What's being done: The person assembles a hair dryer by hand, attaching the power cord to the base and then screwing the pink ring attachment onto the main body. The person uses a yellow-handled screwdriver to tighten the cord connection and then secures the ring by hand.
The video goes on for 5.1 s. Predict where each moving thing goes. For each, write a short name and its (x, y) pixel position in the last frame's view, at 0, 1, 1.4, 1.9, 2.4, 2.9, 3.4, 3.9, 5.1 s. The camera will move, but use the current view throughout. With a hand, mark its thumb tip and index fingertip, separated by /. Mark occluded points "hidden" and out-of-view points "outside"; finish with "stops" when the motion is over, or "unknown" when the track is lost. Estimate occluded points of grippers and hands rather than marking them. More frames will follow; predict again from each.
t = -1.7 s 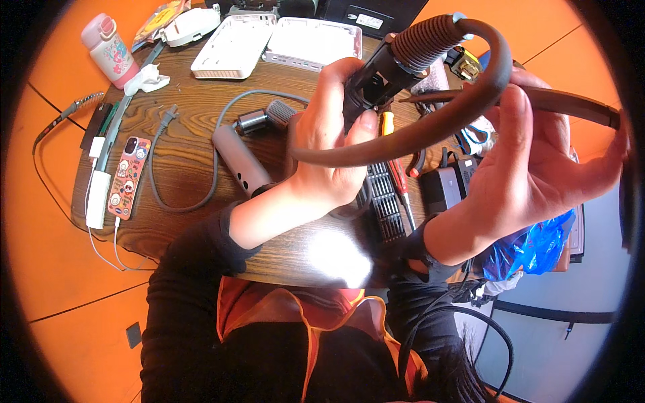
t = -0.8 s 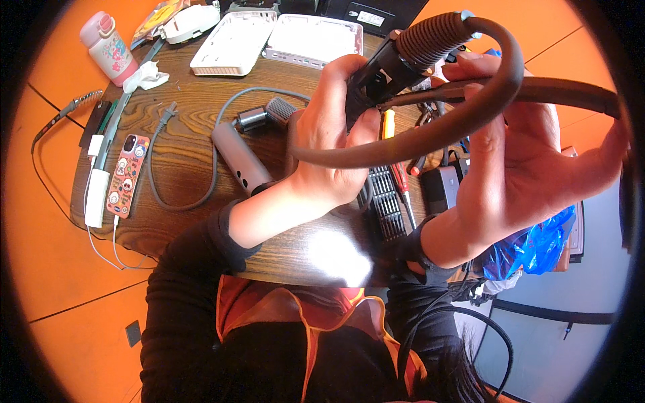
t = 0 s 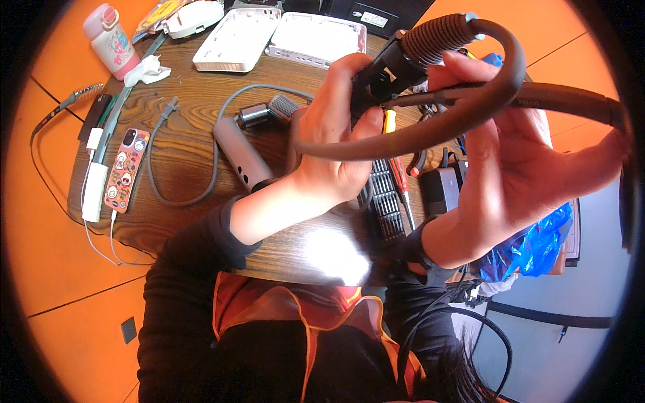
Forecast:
gray hair dryer with black handle core and cord: (369, 89) (367, 85) (368, 86) (366, 86) (367, 87) (366, 87) (372, 86) (380, 85) (365, 74)
dark gray precision screwdriver: (526, 96) (525, 100) (524, 91) (519, 92) (519, 79) (517, 89) (522, 89) (526, 86) (529, 94)

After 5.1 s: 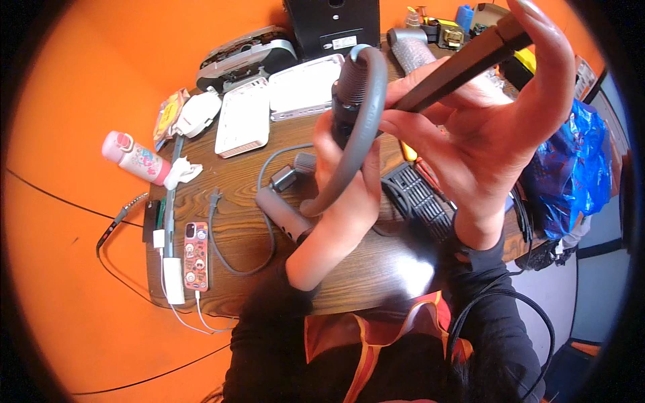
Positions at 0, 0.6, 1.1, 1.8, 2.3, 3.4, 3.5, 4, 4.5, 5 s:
gray hair dryer with black handle core and cord: (345, 116) (346, 120) (346, 116) (347, 118) (347, 118) (351, 121) (355, 121) (358, 117) (355, 114) (340, 116)
dark gray precision screwdriver: (453, 71) (446, 78) (457, 70) (441, 67) (447, 63) (442, 59) (459, 77) (467, 67) (435, 28) (422, 54)
left hand: (379, 135)/(331, 107) (376, 137)/(332, 105) (377, 137)/(327, 106) (381, 136)/(330, 104) (379, 135)/(329, 104) (370, 130)/(348, 109) (374, 130)/(343, 106) (376, 134)/(325, 105) (379, 134)/(333, 100) (361, 139)/(325, 110)
right hand: (405, 117)/(534, 9) (406, 127)/(532, 25) (433, 118)/(554, 42) (415, 122)/(533, 41) (418, 121)/(538, 40) (406, 109)/(532, 25) (412, 106)/(545, 24) (450, 85)/(522, 7) (410, 60)/outside unknown

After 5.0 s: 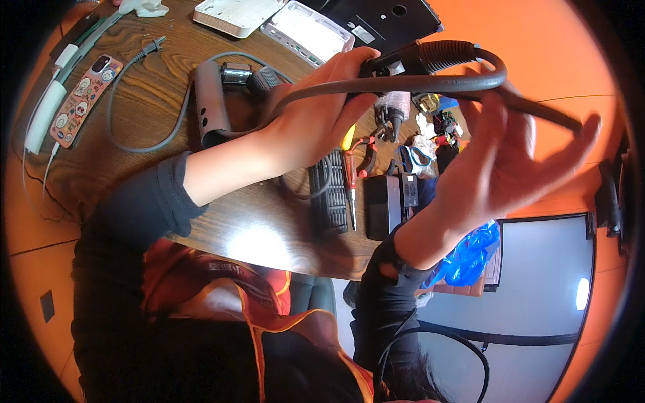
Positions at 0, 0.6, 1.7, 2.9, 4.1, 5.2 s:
gray hair dryer with black handle core and cord: (377, 69) (378, 71) (381, 70) (362, 86) (368, 71) (373, 80)
dark gray precision screwdriver: (514, 102) (499, 123) (513, 93) (489, 114) (485, 110) (491, 116)
right hand: (496, 96)/(585, 115) (494, 110)/(566, 132) (486, 83)/(569, 86) (488, 109)/(552, 122) (480, 113)/(562, 143) (467, 104)/(562, 135)

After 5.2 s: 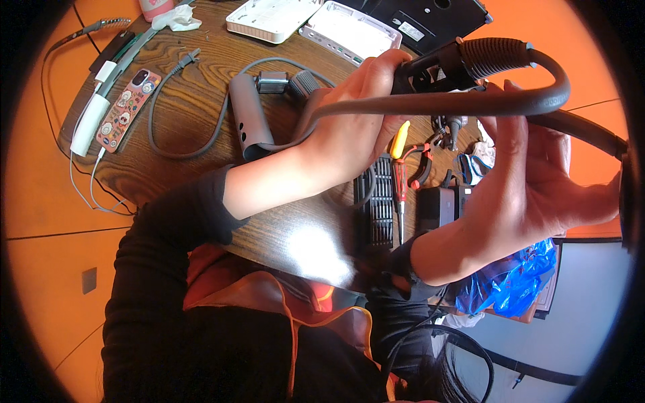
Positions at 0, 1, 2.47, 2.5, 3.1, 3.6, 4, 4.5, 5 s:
gray hair dryer with black handle core and cord: (408, 80) (419, 93) (355, 207) (353, 207) (336, 203) (338, 203) (326, 211) (322, 200) (314, 213)
dark gray precision screwdriver: (544, 118) (545, 125) (380, 273) (379, 273) (366, 268) (373, 279) (371, 278) (366, 278) (360, 278)
left hand: (411, 103)/(403, 59) (403, 114)/(407, 69) (339, 212)/(373, 200) (336, 213)/(370, 200) (328, 193)/(343, 186) (328, 189)/(347, 184) (315, 212)/(325, 204) (309, 194)/(330, 184) (297, 215)/(307, 209)

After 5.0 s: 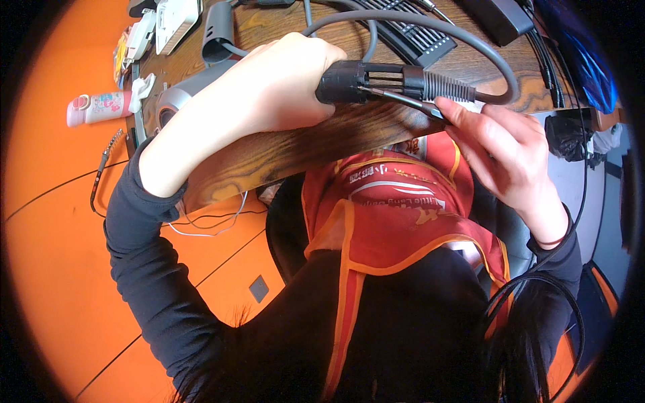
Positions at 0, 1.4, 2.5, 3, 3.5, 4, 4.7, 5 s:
gray hair dryer with black handle core and cord: (336, 82) (337, 88) (241, 61) (236, 51) (251, 27) (269, 39) (297, 50) (295, 51)
dark gray precision screwdriver: (423, 107) (419, 120) (442, 9) outside stops
yellow-handled screwdriver: outside outside outside outside outside outside (437, 75) (431, 73)
left hand: (320, 96)/(325, 83) (318, 85)/(325, 74) (249, 75)/(246, 63) (242, 50)/(236, 42) (255, 38)/(238, 26) (268, 48)/(254, 34) (278, 66)/(275, 33) (278, 63)/(274, 34)
right hand: (461, 131)/(444, 102) (446, 140)/(431, 117) (452, 1)/outside unknown

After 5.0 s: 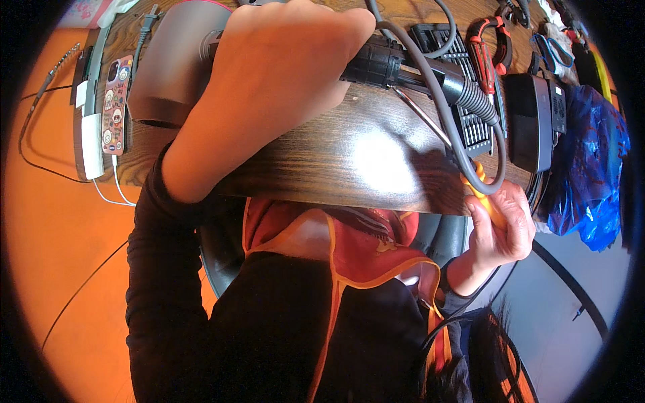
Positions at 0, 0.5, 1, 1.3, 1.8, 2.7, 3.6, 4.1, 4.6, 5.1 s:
gray hair dryer with black handle core and cord: (355, 62) (358, 74) (361, 71) (364, 67) (369, 84) (372, 81) (373, 84) (368, 88) (375, 83) (378, 84)
yellow-handled screwdriver: (464, 169) (468, 167) (474, 154) (481, 161) (474, 172) (472, 161) (471, 164) (472, 166) (477, 164) (478, 166)
left hand: (324, 60)/(347, 28) (328, 73)/(354, 37) (327, 68)/(330, 43) (321, 64)/(318, 44) (353, 71)/(343, 60) (353, 66)/(341, 52) (361, 83)/(336, 60) (363, 92)/(340, 66) (357, 79)/(341, 53) (348, 76)/(336, 57)
right hand: (456, 199)/(488, 181) (477, 187)/(495, 179) (489, 190)/(500, 185) (474, 204)/(512, 188) (503, 203)/(500, 186) (511, 197)/(503, 179) (491, 204)/(493, 174) (478, 209)/(498, 183) (485, 216)/(511, 183) (485, 209)/(502, 184)

